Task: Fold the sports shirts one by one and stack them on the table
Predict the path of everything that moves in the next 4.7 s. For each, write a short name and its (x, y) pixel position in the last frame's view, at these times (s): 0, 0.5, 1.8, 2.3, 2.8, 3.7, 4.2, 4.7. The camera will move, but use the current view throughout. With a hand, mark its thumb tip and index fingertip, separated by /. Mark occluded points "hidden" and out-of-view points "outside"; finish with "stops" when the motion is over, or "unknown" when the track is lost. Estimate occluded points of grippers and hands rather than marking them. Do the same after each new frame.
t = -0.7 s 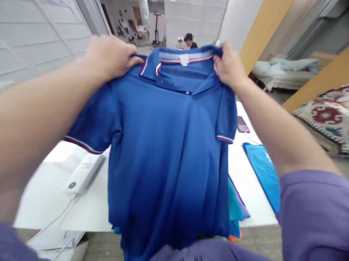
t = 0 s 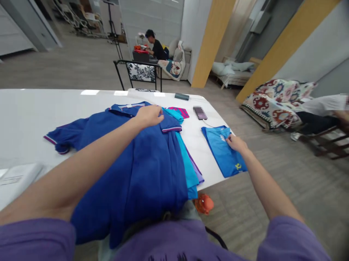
blue polo shirt with striped trim: (134, 167) (62, 141) stops
blue Yantai Marathon T-shirt: (224, 151) (244, 160) hidden (165, 157) (95, 137) (133, 164) (130, 172) (130, 172)
navy T-shirt with patterned shoulders: hidden hidden hidden hidden (214, 152) (221, 144) hidden hidden
left hand: (163, 117)/(161, 116) (213, 134)/(205, 129) unknown
right hand: (225, 140)/(228, 141) (261, 188)/(256, 184) outside unknown

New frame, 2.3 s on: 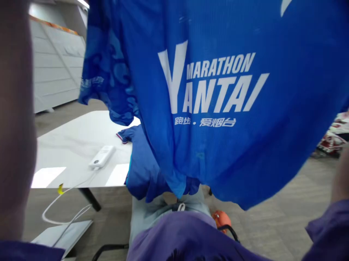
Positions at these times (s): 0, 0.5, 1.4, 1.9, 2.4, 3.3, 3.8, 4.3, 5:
blue Yantai Marathon T-shirt: (191, 112) (159, 121) (163, 153) stops
navy T-shirt with patterned shoulders: hidden (218, 141) (223, 136) (250, 111) (264, 116) (222, 91) hidden hidden (166, 147)

